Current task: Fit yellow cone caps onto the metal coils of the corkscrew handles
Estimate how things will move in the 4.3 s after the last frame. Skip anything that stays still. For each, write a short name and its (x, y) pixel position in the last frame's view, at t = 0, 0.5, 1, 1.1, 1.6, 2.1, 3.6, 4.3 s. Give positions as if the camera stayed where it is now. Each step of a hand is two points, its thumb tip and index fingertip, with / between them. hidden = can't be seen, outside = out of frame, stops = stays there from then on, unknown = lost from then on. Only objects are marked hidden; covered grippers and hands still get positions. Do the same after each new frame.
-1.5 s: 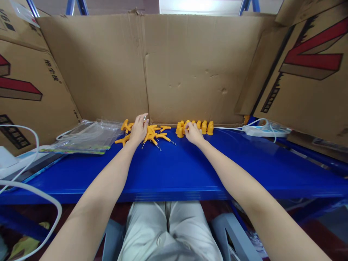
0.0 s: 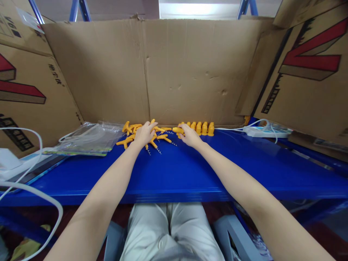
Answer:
yellow T-handle corkscrew: (157, 129) (158, 136) (159, 136) stops
yellow cone cap: (178, 130) (177, 136) (180, 136) (179, 136) (180, 136) (179, 137) (174, 137) (174, 136)
left hand: (154, 130)/(157, 124) (157, 138)/(160, 134) (157, 138)/(159, 134) (156, 138)/(158, 134) (157, 138)/(159, 135) (157, 138)/(159, 135) (159, 140)/(161, 136) (160, 140)/(161, 136)
right hand: (180, 134)/(177, 129) (180, 137)/(176, 134) (184, 137)/(179, 134) (183, 137)/(179, 134) (182, 139)/(178, 135) (180, 140)/(178, 136) stops

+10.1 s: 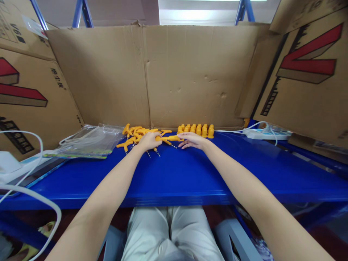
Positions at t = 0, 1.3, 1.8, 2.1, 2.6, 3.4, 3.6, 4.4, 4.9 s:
yellow T-handle corkscrew: (162, 138) (162, 136) (172, 119) (167, 124) (166, 131) (172, 131) stops
yellow cone cap: (175, 138) (175, 135) (182, 120) (173, 128) (173, 131) (174, 135) stops
yellow T-handle corkscrew: (166, 132) (166, 132) (166, 132) (166, 132) hidden hidden hidden (150, 124) (155, 129)
left hand: (160, 141)/(161, 139) (163, 139)/(162, 132) (167, 140)/(169, 138) (165, 141)/(164, 139) (162, 139)/(160, 139) (164, 136)/(165, 132) (165, 135)/(166, 132) (156, 125)/(151, 120) (159, 131)/(154, 125)
right hand: (177, 136)/(176, 136) (178, 132)/(178, 132) (180, 121)/(184, 118) (172, 130)/(170, 127) (173, 136)/(170, 134) (184, 137)/(182, 131) (182, 139)/(180, 131) (177, 142)/(179, 139) (178, 142)/(174, 138)

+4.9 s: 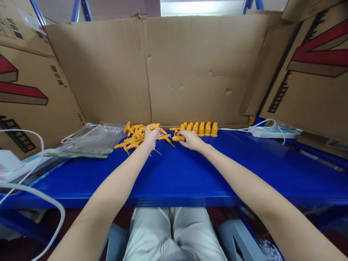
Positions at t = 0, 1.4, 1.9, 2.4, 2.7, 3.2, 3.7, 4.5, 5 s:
yellow T-handle corkscrew: (157, 128) (165, 138) stops
left hand: (161, 129)/(156, 123) (164, 141)/(166, 137) (165, 142)/(165, 139) (166, 141)/(166, 138) (166, 141)/(166, 138) (165, 141)/(165, 138) (167, 142)/(165, 138) stops
right hand: (180, 141)/(177, 136) (180, 141)/(180, 134) (181, 131)/(183, 140) (180, 134)/(183, 139) (181, 129)/(183, 140) (181, 138)/(181, 135) (181, 137)/(182, 138) (180, 133)/(182, 141) (182, 135)/(180, 137)

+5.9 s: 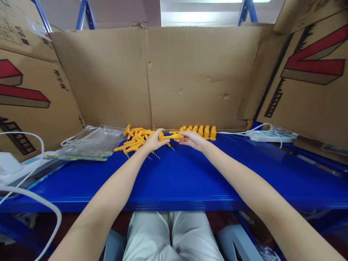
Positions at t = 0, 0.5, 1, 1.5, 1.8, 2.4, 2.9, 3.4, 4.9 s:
yellow T-handle corkscrew: (164, 137) (165, 125) (172, 131) (176, 132) stops
yellow cone cap: (177, 136) (171, 128) (174, 132) (177, 137) stops
yellow cone cap: hidden hidden (182, 133) (183, 134) (184, 135) (185, 137) (188, 139) (185, 140) (184, 142)
left hand: (169, 140)/(165, 132) (164, 145)/(169, 142) (165, 145)/(168, 143) (163, 146)/(166, 141) (162, 145)/(165, 140) (162, 144)/(164, 142) (162, 142)/(164, 140) stops
right hand: (179, 133)/(178, 133) (170, 129)/(168, 125) (169, 139)/(168, 137) (183, 135)/(179, 134) (186, 136)/(182, 133) (187, 140)/(186, 136) (187, 142)/(188, 139) (181, 142)/(184, 140) (187, 145)/(181, 141)

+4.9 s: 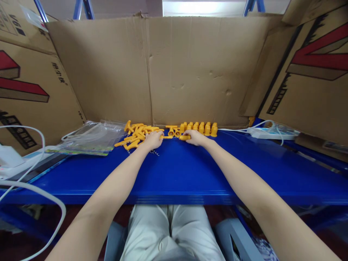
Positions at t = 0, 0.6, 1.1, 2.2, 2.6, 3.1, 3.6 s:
yellow cone cap: (185, 138) (180, 137) stops
right hand: (188, 141)/(181, 137) (181, 141)/(177, 136) (181, 140)/(177, 135) (181, 132)/(182, 136) (181, 138)/(181, 135) (180, 136)/(182, 140) (180, 133)/(182, 140)

